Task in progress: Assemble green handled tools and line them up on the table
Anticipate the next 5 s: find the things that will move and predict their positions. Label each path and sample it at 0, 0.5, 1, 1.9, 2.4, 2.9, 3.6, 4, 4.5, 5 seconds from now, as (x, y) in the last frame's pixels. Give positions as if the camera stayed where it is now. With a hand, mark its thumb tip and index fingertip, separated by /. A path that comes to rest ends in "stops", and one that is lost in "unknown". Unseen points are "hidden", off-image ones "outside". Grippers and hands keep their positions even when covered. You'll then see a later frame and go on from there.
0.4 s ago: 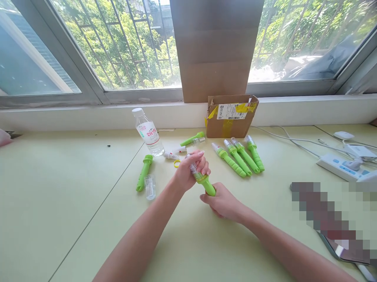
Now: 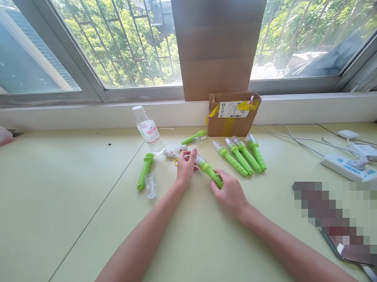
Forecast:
green tool with clear cap: (209, 171) (218, 160) (221, 162) stops
left hand: (197, 150)/(193, 155) (203, 158)/(202, 160) (210, 175)/(212, 176) (206, 176)/(209, 175) (207, 176)/(209, 175) (207, 175)/(209, 175) (202, 165)/(195, 160) (202, 165)/(194, 162) (203, 166)/(199, 161) (202, 166)/(200, 163)
right hand: (214, 182)/(211, 172) (227, 175)/(220, 162) (216, 181)/(208, 176) (215, 182)/(207, 178) stops

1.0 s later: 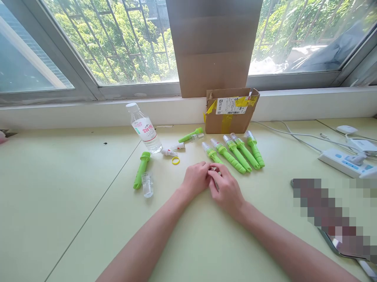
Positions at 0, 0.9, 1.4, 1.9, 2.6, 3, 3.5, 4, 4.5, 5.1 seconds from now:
left hand: (208, 173)/(210, 174) (204, 174)/(207, 173) (204, 174)/(207, 173) (205, 173)/(207, 173) (200, 163)/(193, 158) (200, 163)/(192, 160) (200, 164)/(197, 159) (200, 164)/(198, 161) (200, 163)/(204, 160) (201, 160)/(202, 160)

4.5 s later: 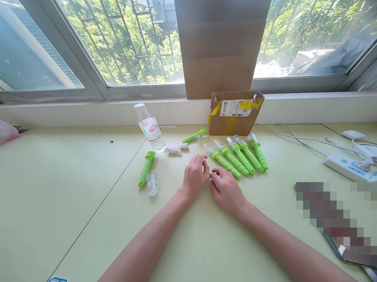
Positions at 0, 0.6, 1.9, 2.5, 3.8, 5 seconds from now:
green handle without cap: (147, 168) (147, 168) (147, 168) hidden (207, 173) (207, 175)
left hand: (203, 164)/(208, 161) (205, 161)/(206, 160) (194, 149)/(194, 153) unknown
right hand: (215, 182)/(208, 180) (214, 183)/(205, 176) (215, 178)/(211, 168) (216, 179)/(209, 171) (221, 177)/(218, 160) (215, 176)/(213, 164)

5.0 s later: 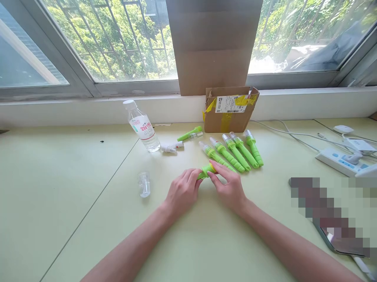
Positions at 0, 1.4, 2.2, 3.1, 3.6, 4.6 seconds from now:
green handle without cap: (201, 174) (199, 174) (199, 175) (198, 187) (196, 187) (197, 174)
left hand: (200, 180)/(203, 174) (200, 180)/(201, 172) (203, 178)/(201, 171) (208, 179)/(205, 174) (207, 179)/(205, 175) (201, 179)/(201, 166)
right hand: (211, 174)/(208, 162) (208, 176)/(209, 160) (208, 175)/(209, 164) (208, 176)/(208, 164) (208, 177)/(208, 165) (217, 169)/(211, 161)

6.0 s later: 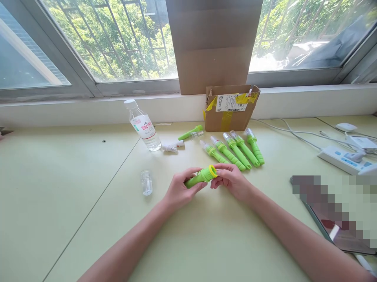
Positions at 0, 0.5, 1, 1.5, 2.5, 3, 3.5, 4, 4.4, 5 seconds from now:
left hand: (206, 183)/(205, 173) (208, 184)/(206, 175) (209, 185)/(202, 176) (205, 180)/(197, 183) (202, 177)/(198, 189) (207, 181)/(198, 184) (206, 178)/(202, 181) (206, 179)/(200, 189) (207, 178)/(199, 193) (210, 183)/(202, 183)

